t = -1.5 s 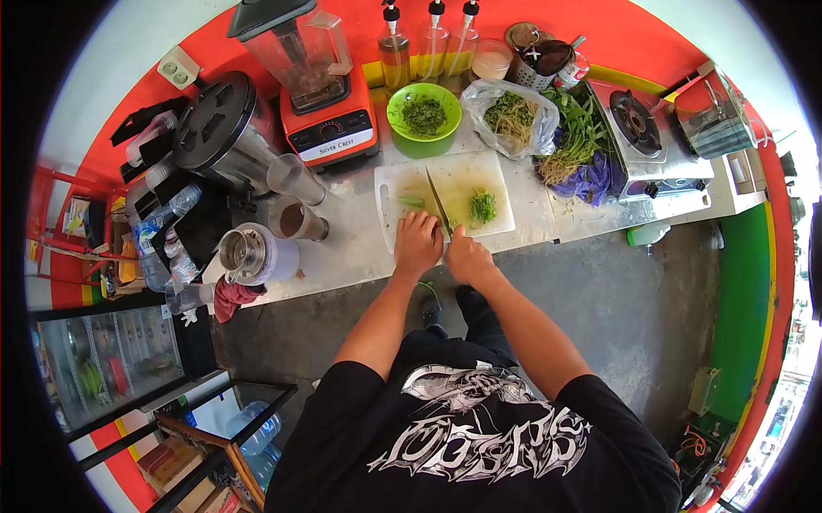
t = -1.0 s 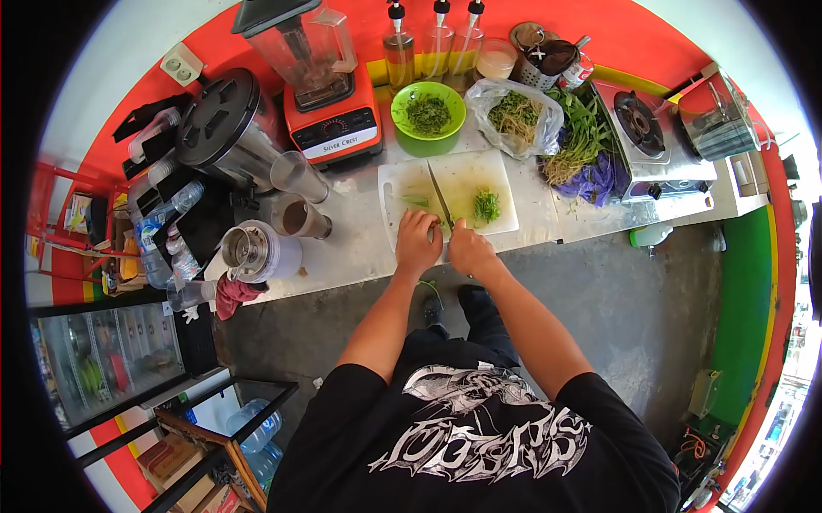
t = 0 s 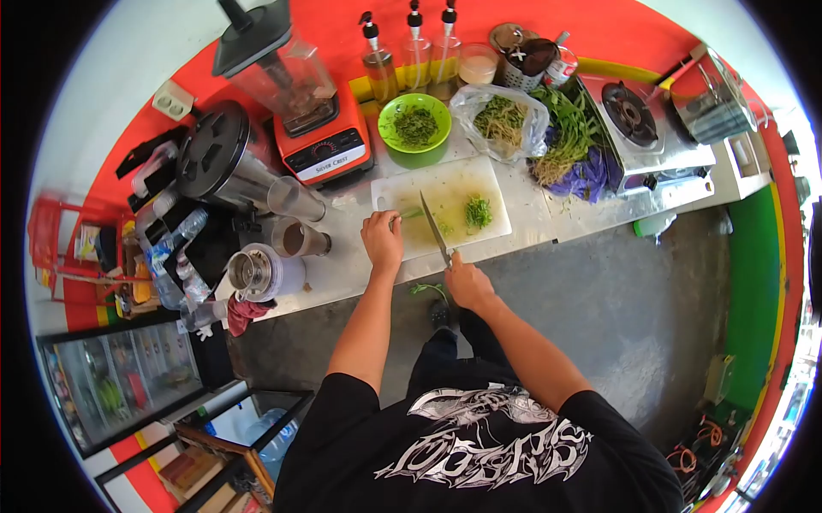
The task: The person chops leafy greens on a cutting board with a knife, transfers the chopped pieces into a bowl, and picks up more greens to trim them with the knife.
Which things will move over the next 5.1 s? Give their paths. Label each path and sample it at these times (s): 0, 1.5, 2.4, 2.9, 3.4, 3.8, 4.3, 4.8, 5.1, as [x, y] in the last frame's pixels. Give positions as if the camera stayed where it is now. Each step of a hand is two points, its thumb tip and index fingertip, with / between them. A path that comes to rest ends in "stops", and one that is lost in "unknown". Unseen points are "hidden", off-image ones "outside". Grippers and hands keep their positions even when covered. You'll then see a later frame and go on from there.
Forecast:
kitchen knife: [435, 230] [442, 216] [443, 213] [446, 223] [442, 223] [439, 219] stops
small bunch of green stems: [408, 214] [430, 232] stops
left hand: [399, 218]/[396, 210] [423, 234]/[419, 232] [423, 237]/[422, 228] [426, 244]/[430, 234] [424, 247]/[430, 234] [424, 239]/[430, 232] stops
right hand: [448, 268]/[458, 259] [454, 250]/[465, 242] [456, 249]/[466, 241] [467, 256]/[472, 246] [463, 259]/[466, 245] [458, 256]/[463, 244] stops

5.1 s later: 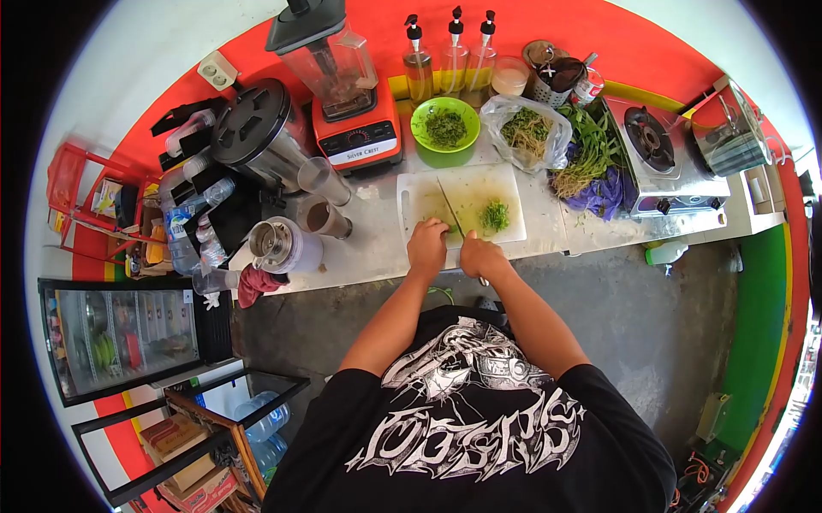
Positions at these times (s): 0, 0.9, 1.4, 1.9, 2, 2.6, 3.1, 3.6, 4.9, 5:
small bunch of green stems: [451, 228] [450, 229] [449, 229] [446, 228] [446, 230] [446, 230] [444, 230] [442, 233] [427, 235] [431, 231]
left hand: [443, 229]/[448, 226] [444, 230]/[448, 226] [444, 229]/[446, 225] [443, 231]/[442, 225] [443, 232]/[443, 227] [444, 231]/[444, 225] [442, 232]/[440, 227] [443, 231]/[438, 228] [432, 240]/[428, 229] [433, 238]/[430, 227]

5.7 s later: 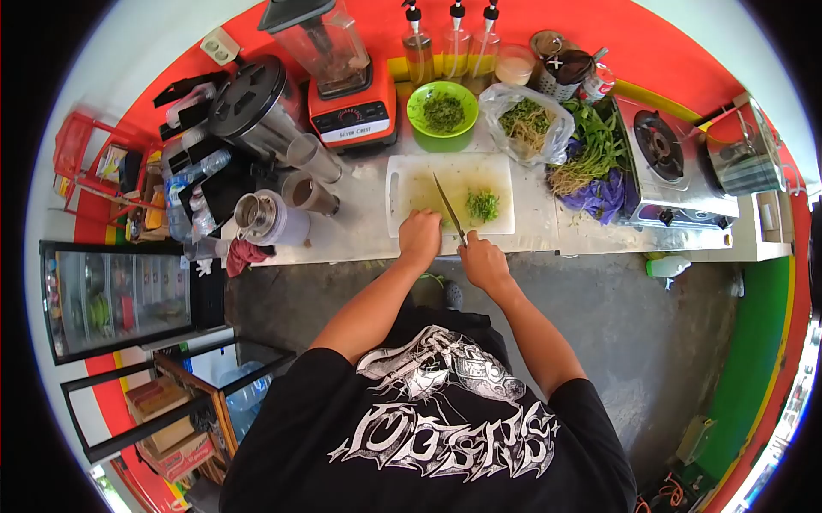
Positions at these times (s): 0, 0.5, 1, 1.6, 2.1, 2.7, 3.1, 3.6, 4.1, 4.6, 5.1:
kitchen knife: [451, 212] [443, 206] [442, 208] [438, 214] [436, 209] [471, 193] [451, 206] [449, 210] [447, 200] stops
left hand: [436, 222]/[436, 223] [434, 226]/[435, 226] [432, 226]/[436, 225] [432, 227]/[437, 223] [432, 226]/[436, 225] [452, 214]/[451, 212] [449, 217]/[450, 215] [443, 215]/[444, 211] stops
right hand: [461, 246]/[473, 241] [453, 241]/[465, 236] [451, 247]/[464, 238] [450, 245]/[458, 237] [447, 245]/[455, 238] [472, 231]/[484, 228] [459, 242]/[471, 236] [454, 243]/[465, 235] stops

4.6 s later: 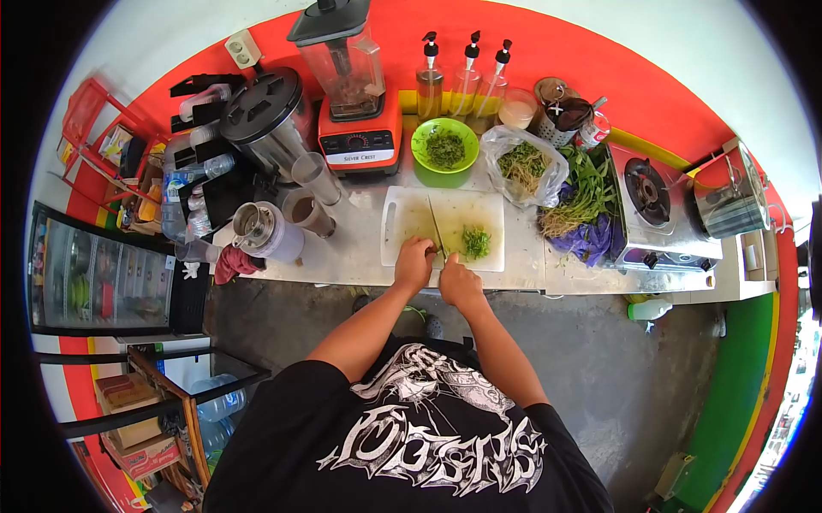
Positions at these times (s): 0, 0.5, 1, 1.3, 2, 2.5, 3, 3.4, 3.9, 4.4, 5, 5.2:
left hand: [432, 252]/[433, 246] [431, 250]/[435, 247] [433, 252]/[435, 247] [433, 252]/[433, 250] [429, 255]/[427, 248] [426, 254]/[424, 250] [422, 252]/[419, 248] stops

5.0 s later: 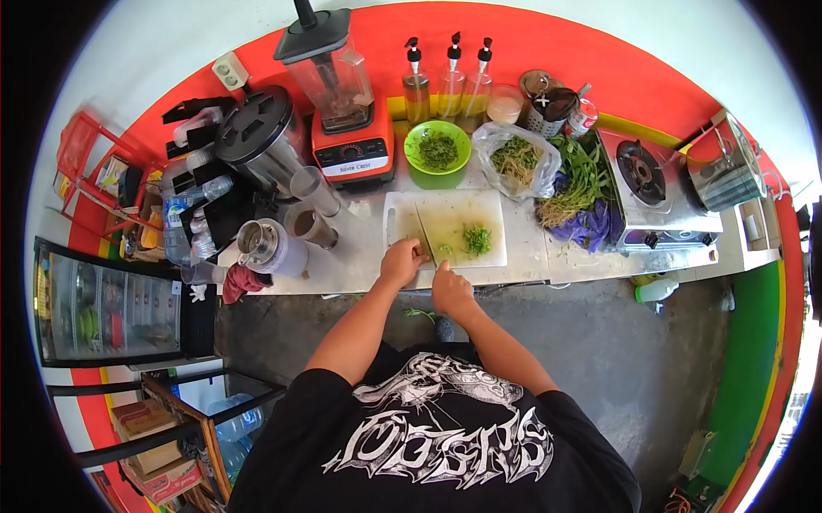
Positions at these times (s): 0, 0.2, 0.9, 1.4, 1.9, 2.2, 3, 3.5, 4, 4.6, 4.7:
kitchen knife: [426, 237] [427, 238] [424, 234] [422, 235] [460, 234] [471, 237] [486, 244] [464, 250] [412, 247] [479, 187] [478, 175]
white cutting board: [444, 228] [444, 228] [444, 228] [444, 228] [444, 228] [446, 230] [454, 243] [434, 249] [378, 237] [394, 196] [402, 194]
pile of chopped greens: [477, 239] [477, 239] [477, 239] [477, 239] [476, 240] [481, 240] [493, 239] [481, 239] [425, 209] [426, 154] [429, 150]
left hand: [427, 256]/[417, 253] [427, 257]/[418, 253] [423, 253]/[417, 253] [407, 257]/[406, 255] [390, 246]/[381, 249] [392, 243]/[380, 246] [406, 255]/[414, 254] [378, 286]/[392, 272] [334, 289]/[346, 269] [378, 252]/[380, 234] [389, 250]/[391, 232]
right hand: [440, 279]/[447, 270] [441, 278]/[447, 269] [436, 272]/[443, 264] [434, 274]/[441, 268] [466, 272]/[475, 267] [476, 272]/[485, 269] [499, 279]/[504, 276] [481, 287]/[479, 296] [441, 268]/[441, 287] [508, 201]/[508, 215] [508, 193]/[508, 204]

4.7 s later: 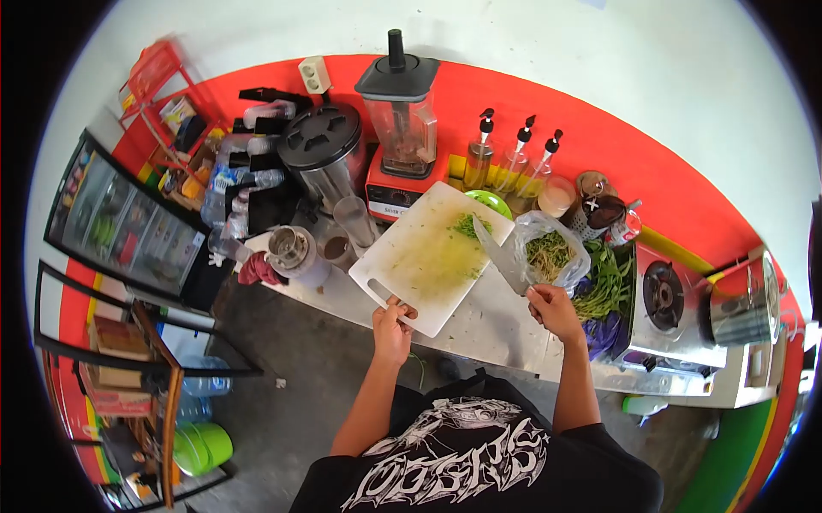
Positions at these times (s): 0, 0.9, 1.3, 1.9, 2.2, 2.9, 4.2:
kitchen knife: [506, 263] [494, 241] [492, 221] [491, 234] [494, 230] [497, 220] [489, 265]
white cutting board: [432, 258] [462, 260] [462, 255] [459, 263] [458, 267] [457, 268] [461, 261]
pile of chopped greens: [470, 226] [485, 235] [485, 211] stops
left hand: [402, 305]/[409, 289] [444, 302]/[446, 291] [446, 294]/[448, 291] [444, 299]/[450, 297] [440, 305]/[446, 299] [429, 306]/[438, 300] [438, 295]/[446, 288]
right hand: [527, 290]/[524, 298] [530, 250]/[524, 240] [519, 235]/[516, 226] [517, 253]/[516, 248] [519, 245]/[519, 244] [519, 237]/[518, 248] [520, 275]/[513, 261]

